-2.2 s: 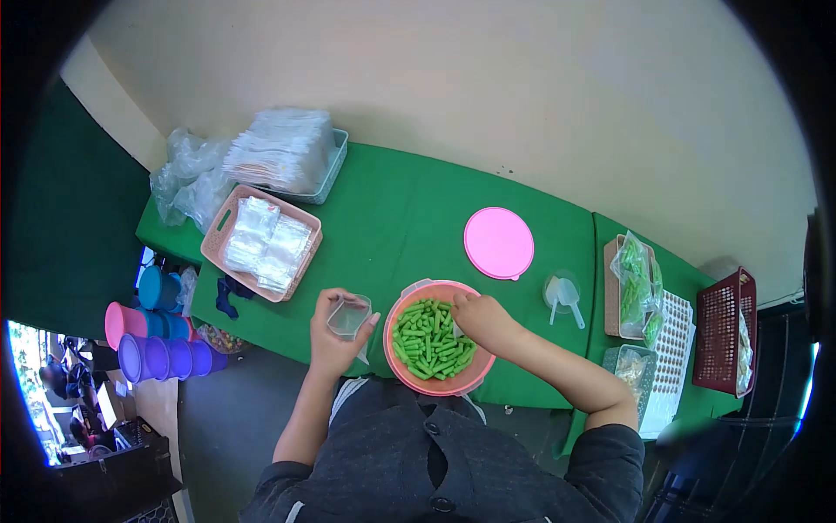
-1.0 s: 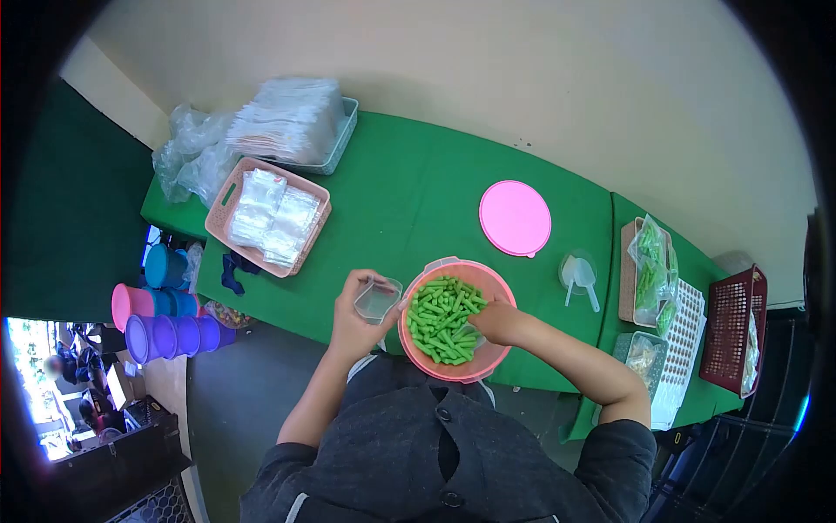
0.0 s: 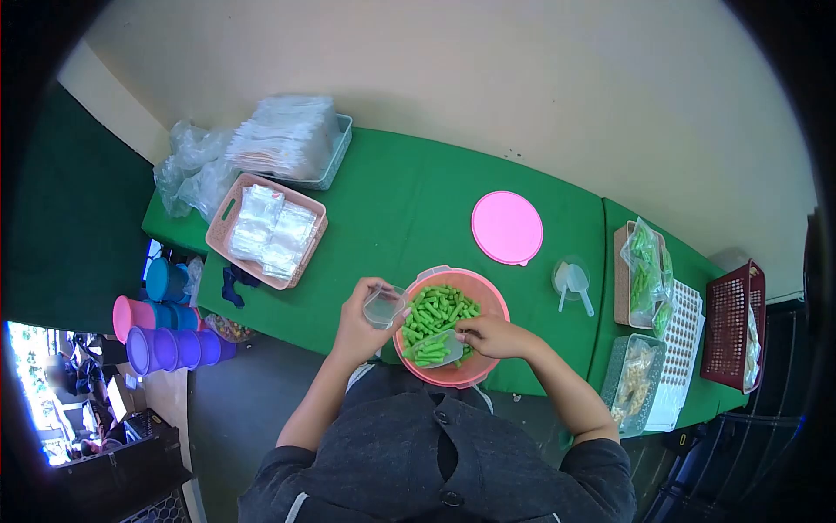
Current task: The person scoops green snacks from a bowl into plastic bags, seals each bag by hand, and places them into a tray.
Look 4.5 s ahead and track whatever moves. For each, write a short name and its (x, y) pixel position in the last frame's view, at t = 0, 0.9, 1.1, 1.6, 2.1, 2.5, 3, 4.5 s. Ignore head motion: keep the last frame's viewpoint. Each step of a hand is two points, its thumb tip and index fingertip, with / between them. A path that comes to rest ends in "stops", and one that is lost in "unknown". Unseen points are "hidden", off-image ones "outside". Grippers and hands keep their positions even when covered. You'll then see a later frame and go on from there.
translucent plastic scoop: (447, 345) (472, 334) (494, 325) (453, 293) (448, 318) (448, 333) (478, 320) (522, 307)
clear zip bag: (384, 310) (404, 315) (408, 319) (379, 303) (381, 303) (380, 300) (393, 314) (414, 330)
left hand: (407, 313)/(387, 289) (440, 341)/(443, 305) (436, 332)/(429, 299) (411, 302)/(398, 276) (412, 300)/(396, 276) (408, 302)/(390, 277) (442, 336)/(449, 298) (430, 355)/(427, 300)
right hand: (461, 338)/(463, 340) (483, 349)/(482, 320) (518, 330)/(513, 309) (466, 306)/(460, 298) (460, 326)/(465, 327) (459, 332)/(467, 335) (493, 327)/(496, 309) (578, 297)/(559, 293)

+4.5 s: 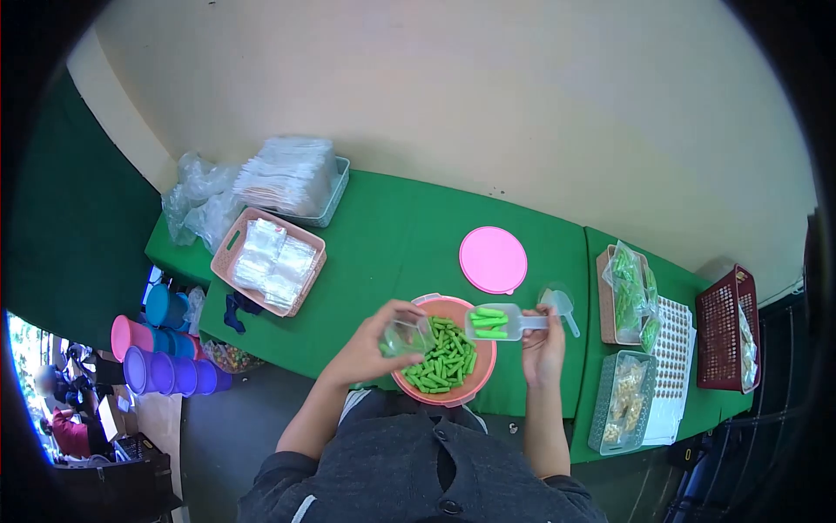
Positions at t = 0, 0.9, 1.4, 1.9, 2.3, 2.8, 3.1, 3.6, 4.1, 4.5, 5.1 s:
translucent plastic scoop: (504, 322) (490, 340) (496, 327) (449, 354) hidden hidden hidden hidden (456, 351) stops
clear zip bag: (405, 336) (403, 337) (402, 328) (402, 341) (426, 364) (431, 355) (431, 362) (442, 372) (616, 292) (644, 315) (644, 313)
left hand: (419, 356)/(416, 312) (444, 361)/(448, 321) (427, 337)/(396, 295) (387, 345)/(415, 318) (403, 350)/(416, 289) (423, 349)/(426, 327) (424, 341)/(423, 322) (418, 360)/(437, 334) (275, 281)/(270, 271) (280, 289)/(258, 271) (301, 268)/(296, 265)
right hand: (555, 309)/(538, 307) (549, 315)/(531, 314) (539, 311)/(526, 310) (466, 337)/(465, 322) (441, 336)/(433, 337) (448, 339)/(448, 338) (447, 342)/(443, 339) (462, 354)/(458, 350) (619, 322)/(618, 316) (647, 317)/(637, 315) (558, 298)/(560, 290)

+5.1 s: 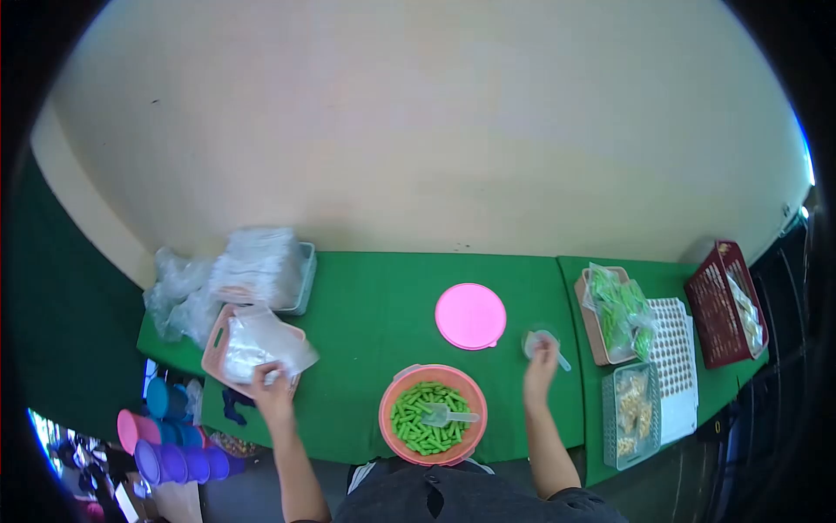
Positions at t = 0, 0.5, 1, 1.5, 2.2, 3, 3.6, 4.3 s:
translucent plastic scoop: (445, 416) (445, 416) (445, 416) (445, 416) (439, 412) (442, 399) (431, 409) (436, 410)
clear zip bag: (277, 345) (375, 408) (400, 429) (387, 452) (323, 402) (362, 398) (363, 394) (348, 396)
left hand: (283, 370)/(278, 368) (370, 405)/(367, 379) (410, 429)/(400, 424) (411, 467)/(409, 445) (351, 404)/(316, 388) (384, 406)/(368, 380) (384, 402)/(367, 379) (367, 402)/(349, 377)
right hand: (536, 345)/(537, 336) (411, 427)/(407, 421) (417, 434)/(422, 402) (407, 455)/(406, 450) (437, 404)/(439, 386) (448, 406)/(451, 398) (430, 416)/(437, 415) (449, 414)/(445, 408)

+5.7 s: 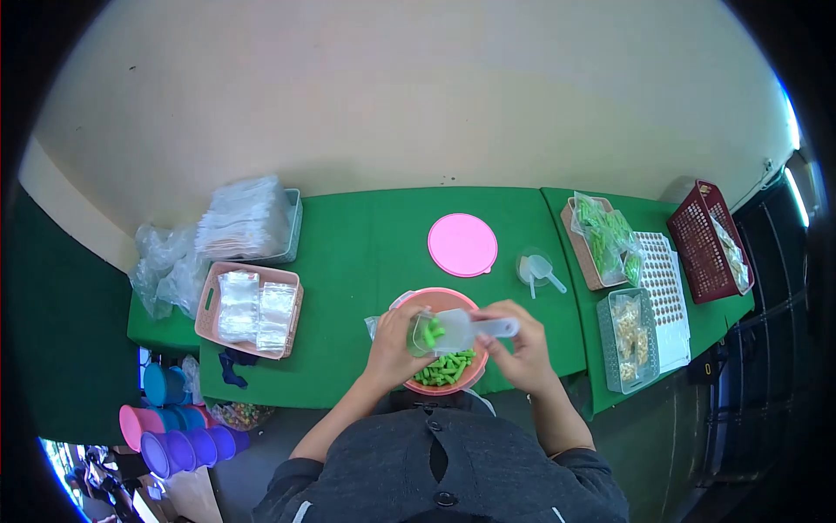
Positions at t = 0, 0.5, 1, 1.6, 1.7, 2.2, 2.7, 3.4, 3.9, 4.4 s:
translucent plastic scoop: (466, 329) (444, 318) (435, 336) (425, 354) (425, 355) (425, 360) (458, 334) (456, 331) (451, 339) (457, 335)
clear zip bag: (402, 331) (344, 322) (345, 347) (367, 334) (368, 333) (330, 329) (374, 329) (368, 336) (382, 342) (380, 340)
left hand: (435, 351)/(424, 309) (366, 321)/(333, 280) (296, 353)/(332, 291) (381, 341)/(371, 289) (385, 341)/(372, 289) (348, 336)/(315, 292) (400, 345)/(378, 298) (401, 354)/(391, 310) (418, 364)/(424, 318) (418, 360)/(417, 316)
right hand: (479, 337)/(474, 319) (456, 320)/(451, 315) (451, 333)/(453, 333) (424, 363)/(438, 361) (419, 363)/(434, 362) (433, 356)/(441, 359) (475, 331)/(481, 337) (475, 328)/(482, 332) (463, 341)/(468, 328) (475, 333)/(479, 324)

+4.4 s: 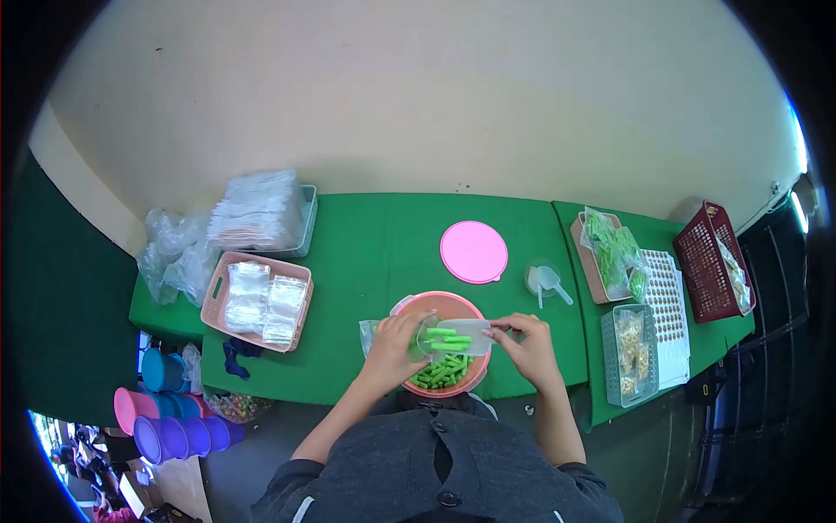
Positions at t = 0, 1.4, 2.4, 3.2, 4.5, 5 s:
translucent plastic scoop: (470, 336) (484, 314) hidden hidden (442, 348) (442, 348)
clear zip bag: (393, 337) (366, 326) (431, 367) (440, 355) (630, 336) (623, 334)
clear zip bag: hidden hidden hidden hidden (283, 300) (306, 291)
left hand: (429, 359)/(432, 316) (400, 328)/(357, 295) (409, 345)/(436, 303) (429, 336)/(430, 334) (293, 326)/(263, 303) (315, 297)/(314, 295)
right hand: (488, 335)/(492, 327) (501, 318)/(501, 308) (451, 332)/(454, 332) (441, 344)/(438, 331) (634, 344)/(628, 344) (549, 300)/(549, 292)

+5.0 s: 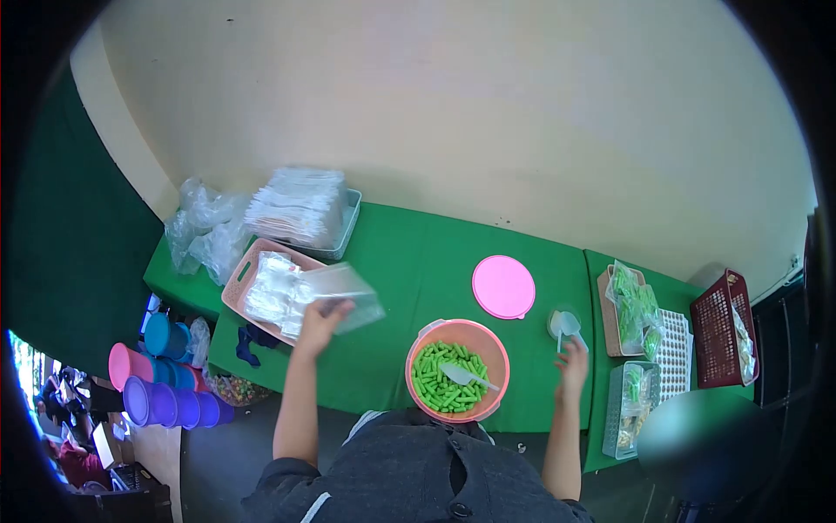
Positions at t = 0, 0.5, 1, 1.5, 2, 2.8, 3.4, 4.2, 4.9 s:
translucent plastic scoop: (464, 375) (464, 375) (464, 375) (464, 375) (464, 375) (460, 375) (476, 348) (445, 386) (478, 355)
clear zip bag: (342, 297) (435, 371) (429, 357) (434, 362) (425, 375) (400, 330) (409, 364) (420, 336) (392, 326)
left hand: (351, 305)/(349, 302) (447, 368)/(436, 336) (449, 379)/(449, 366) (457, 406)/(473, 367) (454, 392)/(443, 356) (412, 334)/(394, 312) (426, 367)/(420, 342) (438, 338)/(431, 318) (411, 339)/(405, 308)
right hand: (570, 346)/(571, 338) (446, 383)/(443, 375) (456, 379)/(464, 373) (463, 392)/(469, 398) (482, 366)/(478, 340) (464, 368)/(476, 353) (495, 362)/(495, 360) (451, 384)/(450, 387) (498, 357)/(496, 359)

